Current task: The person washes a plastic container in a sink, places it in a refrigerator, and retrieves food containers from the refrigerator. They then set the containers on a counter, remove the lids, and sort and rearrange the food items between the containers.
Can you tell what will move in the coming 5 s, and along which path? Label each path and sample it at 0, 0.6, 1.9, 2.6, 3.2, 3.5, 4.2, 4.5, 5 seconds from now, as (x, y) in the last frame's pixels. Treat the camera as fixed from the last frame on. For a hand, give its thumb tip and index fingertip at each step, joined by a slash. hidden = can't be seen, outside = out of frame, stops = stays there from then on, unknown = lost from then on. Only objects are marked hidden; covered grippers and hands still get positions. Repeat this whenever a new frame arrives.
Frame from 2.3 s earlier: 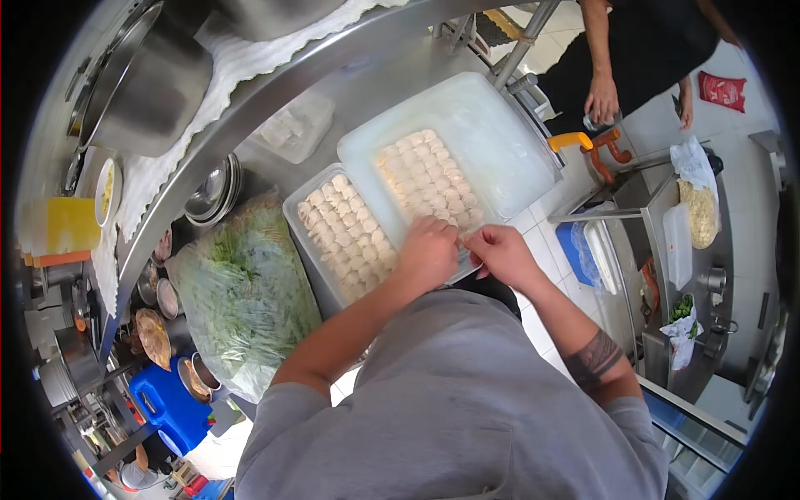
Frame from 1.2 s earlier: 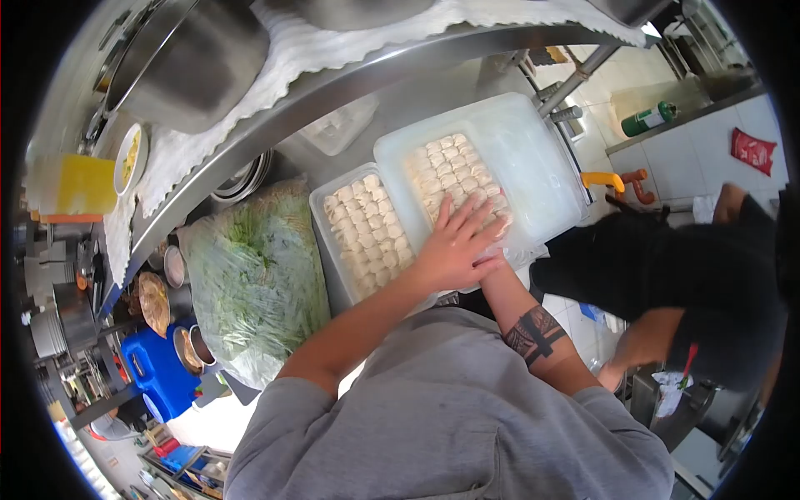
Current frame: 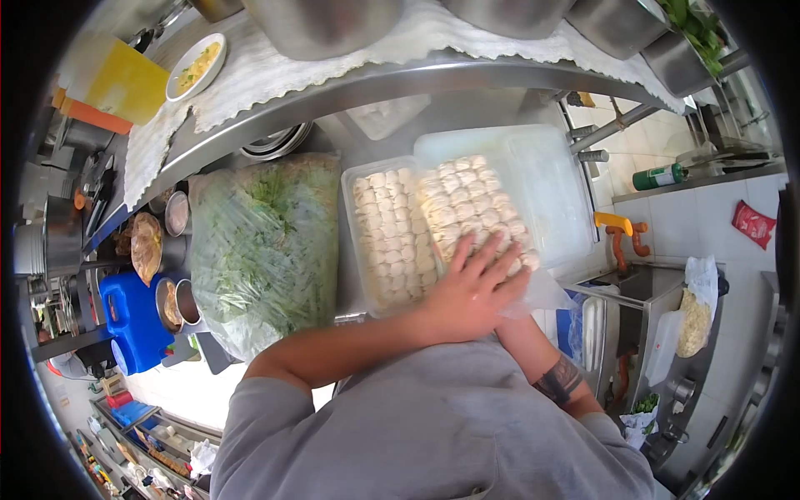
plastic sheet with a layer of dumplings: (475, 215) (392, 217) (384, 212) (384, 212) (384, 212) (384, 212) (384, 212) (384, 212) hidden
translucent lid with a barcode sticker: (552, 203) (552, 203) (554, 202) (556, 195) (556, 195) (559, 193) (581, 209) (408, 232) (392, 235)
glossy clear plastic lid: (490, 212) (490, 212) (490, 219) (494, 221) (516, 226) (518, 214) (525, 198) stops
left hand: (501, 309)/(529, 275) (402, 295)/(427, 266) (464, 217)/(447, 207) (461, 218)/(447, 208) (467, 224)/(448, 210) (466, 222)/(450, 210) (437, 210)/(433, 200) (367, 228)/(373, 226) (362, 248)/(350, 228)
right hand: (492, 245)/(474, 228) (446, 262)/(422, 256) (590, 257)/(585, 263) (522, 283)/(520, 301) (533, 278)/(529, 301) (580, 251)/(578, 261) (620, 269)/(617, 269) (478, 261)/(475, 265) (444, 281)/(455, 284)

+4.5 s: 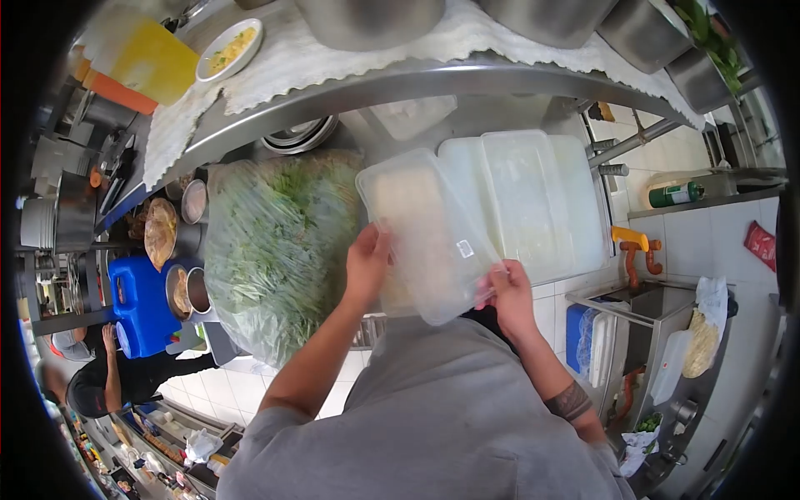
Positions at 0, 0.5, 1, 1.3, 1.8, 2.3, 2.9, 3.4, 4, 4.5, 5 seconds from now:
clear rectangular container of dumplings: (408, 237) (408, 237) (409, 239) (408, 237) (413, 239) (461, 233) (475, 238) (484, 244) (496, 227) (470, 208) (473, 215)
translucent lid with a barcode sticker: (429, 235) (412, 237) (407, 235) (407, 233) (412, 234) (460, 229) (475, 234) (484, 239) (496, 223) (470, 204) (472, 213)
small clear container of white food: (412, 115) (412, 115) (412, 115) (412, 115) (412, 115) (412, 115) (412, 119) (401, 129) (414, 161) hidden hidden
left hand: (389, 228)/(395, 226) (382, 248)/(371, 227) (385, 250)/(375, 231) (383, 243)/(369, 224) (380, 240)/(372, 227) (430, 236)/(422, 221) (391, 129)/(390, 132) (383, 154)/(383, 150) (411, 209)/(411, 191) (425, 228)/(441, 226) (431, 133)/(444, 140)
right hand: (498, 268)/(494, 272) (462, 286)/(472, 290) (457, 278)/(463, 275) (452, 270)/(461, 276) (460, 269)/(469, 278) (502, 267)/(510, 273) (521, 278)/(526, 294) (520, 306)/(509, 290) (539, 313)/(528, 277) (511, 283)/(518, 280) (520, 287)/(521, 277)

